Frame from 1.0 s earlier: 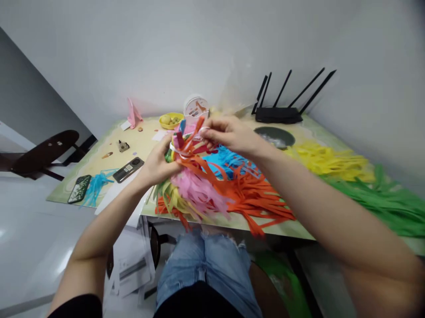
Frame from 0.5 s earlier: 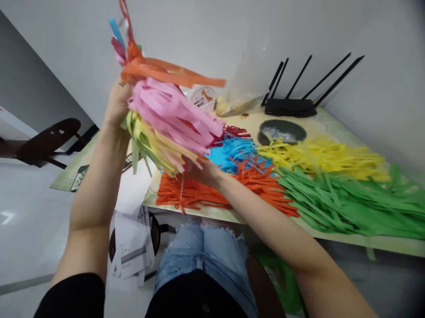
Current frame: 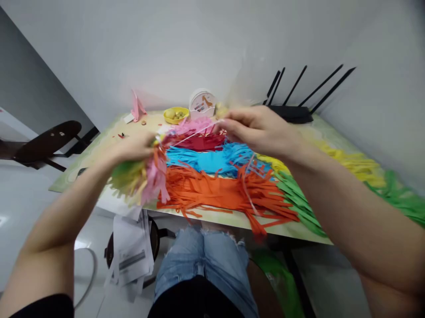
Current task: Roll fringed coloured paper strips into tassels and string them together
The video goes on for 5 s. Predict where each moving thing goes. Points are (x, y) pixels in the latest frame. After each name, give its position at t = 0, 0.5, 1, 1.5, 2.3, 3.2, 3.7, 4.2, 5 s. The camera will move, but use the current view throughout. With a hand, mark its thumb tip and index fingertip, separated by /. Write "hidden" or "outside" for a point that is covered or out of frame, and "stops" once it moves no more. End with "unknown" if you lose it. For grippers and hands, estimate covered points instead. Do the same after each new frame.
multicoloured paper tassel bunch: (145, 172) (177, 171) (187, 175) (160, 182) (178, 192) (155, 158) stops
white printed packaging envelope: (133, 252) (133, 252) (133, 252) (133, 252) (133, 252) (133, 252) (130, 253) (124, 228) (207, 205)
right hand: (213, 125)/(217, 137) (198, 157)/(203, 163) (188, 138)/(198, 146) (200, 152)/(201, 161) (179, 154)/(178, 164) (162, 141)/(164, 132) (175, 195)/(172, 179) (162, 235)/(161, 216) (219, 208)/(214, 209)

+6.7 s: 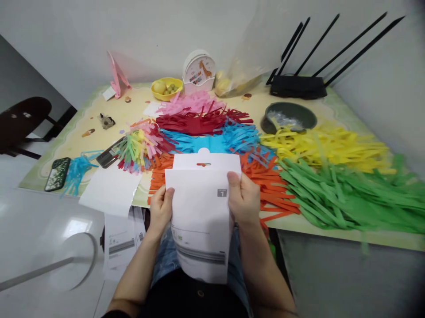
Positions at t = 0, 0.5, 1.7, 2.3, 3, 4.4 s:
white printed packaging envelope: (203, 216) (189, 194) (203, 216) (205, 215) (201, 210) (204, 240)
left hand: (173, 188)/(172, 200) (161, 183)/(162, 196) (171, 182)/(176, 190) (174, 185)/(169, 173) (173, 183)/(164, 186) (168, 199)/(182, 206)
right hand: (233, 171)/(237, 191) (215, 191)/(223, 208) (222, 186)/(224, 183) (229, 186)/(240, 183) (234, 185)/(241, 189) (232, 203)/(224, 206)

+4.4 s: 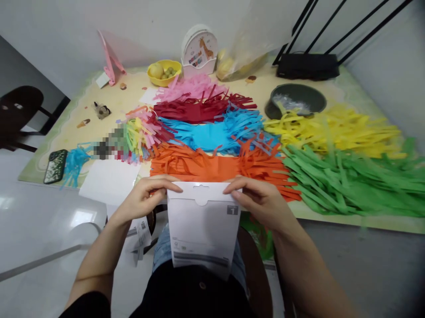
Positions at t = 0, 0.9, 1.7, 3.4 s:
left hand: (167, 189)/(181, 196) (191, 196)/(194, 194) (194, 188)/(196, 186) (194, 190)/(198, 188)
right hand: (232, 191)/(223, 195) (228, 195)/(218, 196) (226, 184)/(217, 179) unknown

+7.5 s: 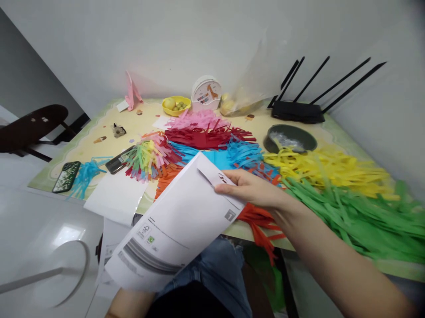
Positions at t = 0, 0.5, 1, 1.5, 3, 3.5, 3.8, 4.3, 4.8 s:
white printed packaging envelope: (178, 225) (178, 234) (190, 214) (167, 241) (86, 266) (85, 259) (86, 261) (79, 264) (73, 262)
right hand: (214, 190)/(202, 189) (207, 193)/(200, 195) (206, 183)/(208, 180) (172, 206)/(183, 210) (143, 204)/(135, 200) (143, 195)/(134, 189) (141, 195)/(132, 192) (153, 177)/(148, 175) (134, 174)/(126, 170)

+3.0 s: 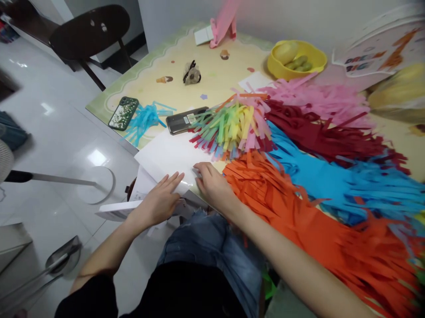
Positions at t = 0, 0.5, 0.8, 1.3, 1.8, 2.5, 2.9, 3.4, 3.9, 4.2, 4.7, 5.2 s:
white printed packaging envelope: (129, 210) (130, 205) (131, 207) (125, 208) (121, 204) (117, 188) (117, 202) (117, 201) (119, 203) (164, 225) (272, 269) (300, 285)
glossy white sticker sheet: (173, 161) (173, 161) (173, 161) (173, 161) (175, 159) (173, 148) (168, 158) (166, 160) (166, 160) (167, 174) (175, 199) (175, 199)
left hand: (180, 201)/(176, 204) (182, 200)/(178, 202) (183, 199)/(179, 202) (179, 204)/(175, 208) (178, 200)/(174, 204) (173, 192)/(167, 194) (174, 199)/(168, 202) (174, 199)/(170, 201) (175, 197)/(169, 200) (170, 209)/(162, 217) (242, 210)/(218, 227) (273, 236)/(244, 244)
right hand: (199, 178)/(190, 169) (200, 167)/(192, 155) (197, 166)/(187, 157) (218, 150)/(210, 143) (194, 135)/(184, 126) (198, 173)/(198, 163) (191, 171)/(180, 165) (189, 173)/(179, 165) (187, 172)/(178, 163) (199, 161)/(203, 149) (314, 247)/(389, 242) (324, 240)/(380, 226)

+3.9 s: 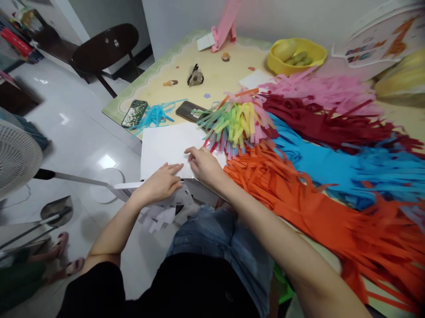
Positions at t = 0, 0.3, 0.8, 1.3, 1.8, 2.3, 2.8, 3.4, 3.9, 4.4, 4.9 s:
multicoloured paper tassel bunch: (238, 122) (238, 122) (238, 122) (238, 122) (238, 122) (238, 122) (238, 115) (289, 153) (248, 204) (241, 196) (233, 193)
white printed packaging envelope: (133, 189) (173, 204) (266, 225) (290, 235) (264, 232) (195, 108) (194, 146) (187, 140) stops
glossy white sticker sheet: (174, 151) (175, 159) (183, 169) stops
left hand: (183, 184)/(178, 189) (178, 189)/(171, 199) (237, 173)/(219, 194) (264, 191)/(243, 207) (233, 179)/(222, 170) (142, 156)/(140, 148) (218, 174)/(215, 155) (196, 164)/(197, 152) (197, 162)/(199, 149) (199, 166)/(200, 154) (199, 166)/(200, 156)
right hand: (193, 162)/(185, 154) (204, 150)/(207, 140) (299, 199)/(351, 182) (310, 197)/(352, 176) (289, 209)/(269, 191) (223, 170)/(214, 132) (229, 116)/(233, 100) (299, 158)/(283, 142) (261, 192)/(230, 181) (246, 180)/(227, 164) (230, 179)/(215, 168)

